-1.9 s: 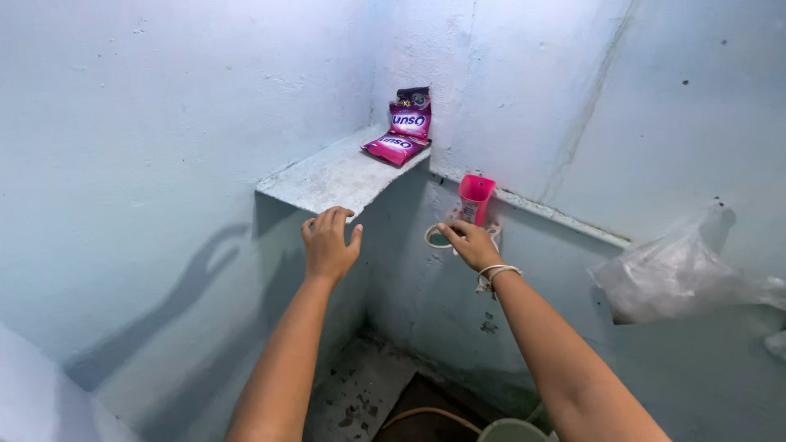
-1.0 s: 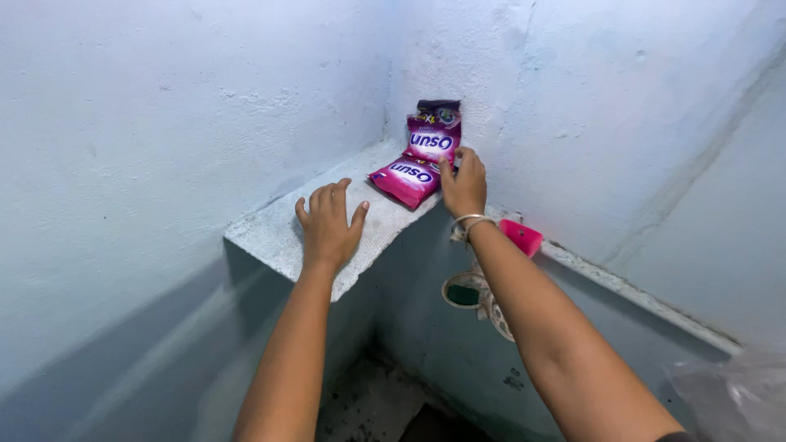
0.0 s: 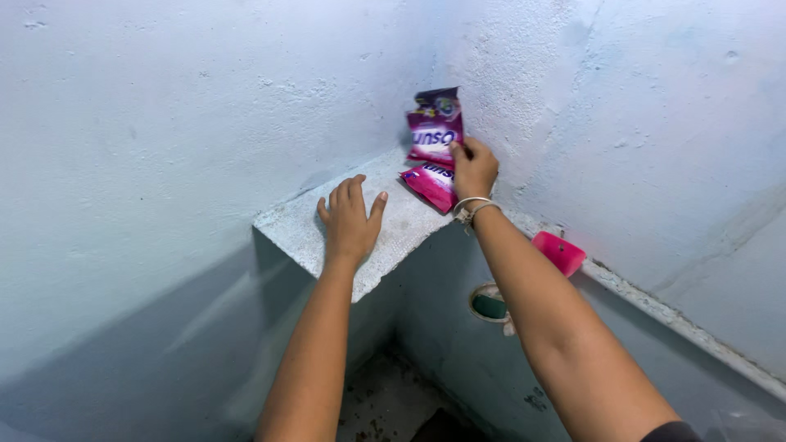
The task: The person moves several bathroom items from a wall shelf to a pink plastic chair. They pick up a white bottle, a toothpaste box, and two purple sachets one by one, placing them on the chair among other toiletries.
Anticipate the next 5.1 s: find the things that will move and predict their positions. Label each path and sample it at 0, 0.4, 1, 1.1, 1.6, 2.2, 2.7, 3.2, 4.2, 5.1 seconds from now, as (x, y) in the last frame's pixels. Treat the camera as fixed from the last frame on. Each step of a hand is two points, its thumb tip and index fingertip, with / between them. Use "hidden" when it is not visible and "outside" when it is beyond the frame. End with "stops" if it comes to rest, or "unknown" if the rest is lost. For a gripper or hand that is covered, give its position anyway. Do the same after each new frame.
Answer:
purple Osun sachet with cut corner: (436, 128) (384, 163) (388, 171) (389, 174) (390, 174) (398, 136) (462, 174) (596, 219) outside outside
left hand: (384, 196)/(362, 177) (375, 194)/(350, 180) (377, 205)/(352, 186) (381, 208)/(355, 192) (383, 209)/(357, 184) (384, 174)/(374, 144) (440, 200)/(440, 170) (540, 230)/(547, 205) outside outside
right hand: (453, 145)/(459, 144) (407, 175)/(407, 169) (394, 205)/(417, 194) (394, 206)/(417, 196) (396, 211)/(419, 192) (410, 174)/(417, 164) (472, 207)/(475, 198) (584, 253)/(591, 247) outside outside

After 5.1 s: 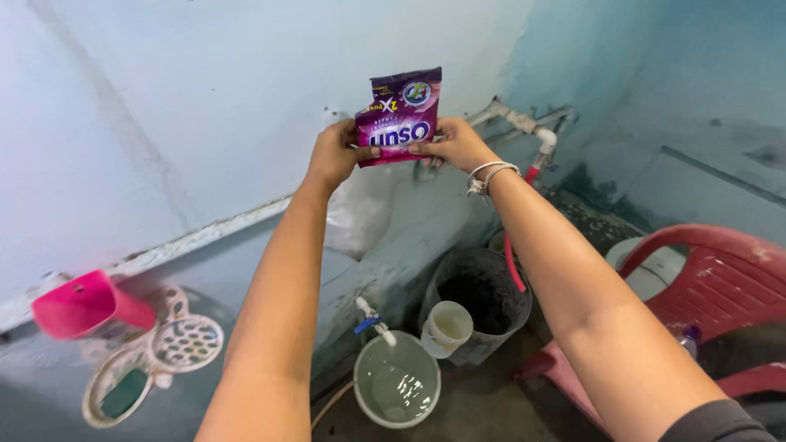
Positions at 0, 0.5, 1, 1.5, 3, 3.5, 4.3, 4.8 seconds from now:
purple Osun sachet with cut corner: (400, 119) (547, 100) (641, 91) (666, 116) outside outside outside outside
left hand: (377, 153)/(370, 129) (487, 142)/(475, 120) (570, 136)/(562, 120) (609, 153)/(606, 143) outside/(780, 182) outside outside outside
right hand: (414, 150)/(415, 146) (518, 136)/(518, 132) (591, 133)/(590, 128) (630, 158)/(633, 152) outside outside outside outside

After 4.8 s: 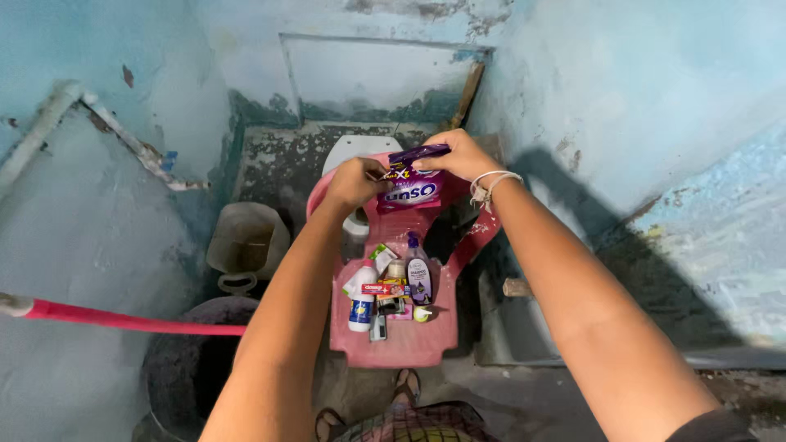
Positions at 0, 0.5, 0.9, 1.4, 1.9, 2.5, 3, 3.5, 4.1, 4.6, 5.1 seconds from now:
purple Osun sachet with cut corner: (413, 180) (406, 208) (403, 232) (395, 249) (390, 254) (395, 233) (395, 243) (395, 254) (395, 254) hidden hidden
left hand: (390, 188)/(384, 178) (394, 208)/(392, 199) (393, 227)/(389, 223) (380, 243)/(379, 239) (372, 245)/(374, 243) (345, 249)/(344, 245) (286, 237)/(269, 224) (228, 196)/(196, 178) (200, 237)/(153, 219) (138, 334)/(44, 324) outside
right hand: (417, 168)/(420, 161) (414, 201)/(415, 194) (409, 226)/(412, 221) (399, 243)/(405, 237) (397, 245)/(400, 238) (386, 238)/(389, 229) (317, 217)/(321, 212) (261, 152)/(266, 140) (230, 167)/(227, 150) (170, 223)/(151, 195) (77, 378)/(50, 348)

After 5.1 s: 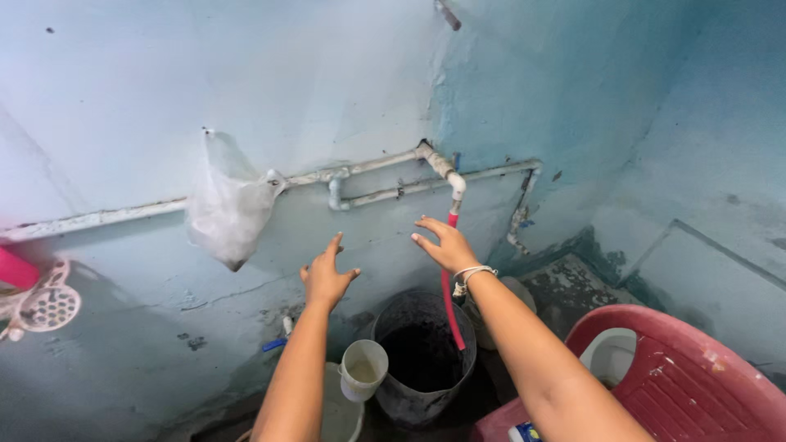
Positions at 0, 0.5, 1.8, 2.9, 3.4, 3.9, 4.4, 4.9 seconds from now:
left hand: (358, 272)/(338, 233) (281, 285)/(259, 246) (37, 412)/outside outside outside outside outside outside
right hand: (414, 238)/(417, 223) (339, 237)/(343, 216) (109, 269)/(116, 256) outside outside outside outside outside

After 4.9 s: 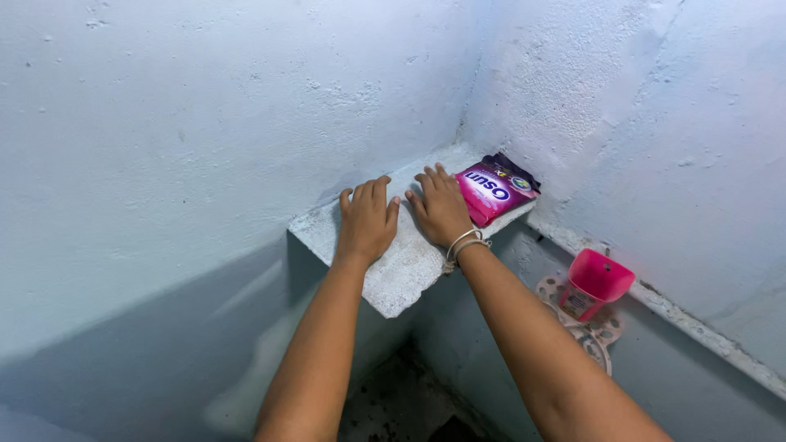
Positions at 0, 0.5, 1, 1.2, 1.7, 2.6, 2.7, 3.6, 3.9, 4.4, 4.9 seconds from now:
purple Osun sachet: (494, 188) (492, 183) (417, 193) (413, 199) (406, 204) (397, 190) (396, 190) (400, 192) (407, 196) (410, 189) (458, 150)
left hand: (397, 200)/(388, 179) (392, 201)/(382, 185) (393, 200)/(381, 191) (394, 203)/(381, 197) (405, 211)/(372, 202) (395, 207)/(374, 195) (392, 209)/(364, 184) (400, 225)/(378, 212) (400, 226)/(385, 210) (401, 213)/(388, 203) (458, 183)/(440, 168)
right hand: (407, 193)/(417, 175) (444, 194)/(471, 168) (421, 188)/(425, 181) (425, 191)/(454, 170) (414, 199)/(431, 170) (414, 207)/(421, 215) (412, 204)/(418, 209) (411, 228)/(420, 205) (410, 229)/(413, 208) (417, 212)/(427, 199) (468, 184)/(468, 167)

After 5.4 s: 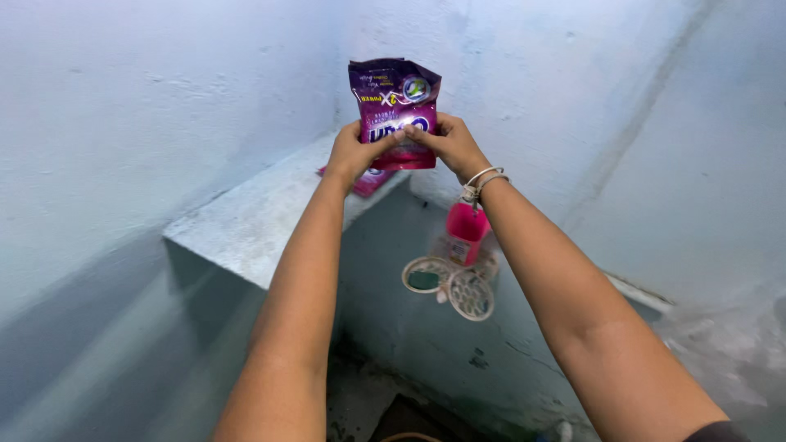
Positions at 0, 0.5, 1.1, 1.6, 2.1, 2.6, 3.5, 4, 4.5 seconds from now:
purple Osun sachet: (395, 114) (488, 132) (604, 179) outside outside outside outside hidden hidden
left hand: (398, 137)/(390, 133) (489, 145)/(480, 137) (602, 186)/(598, 178) outside outside outside outside unknown
right hand: (409, 132)/(410, 129) (498, 144)/(502, 139) (614, 189)/(617, 191) outside outside outside unknown

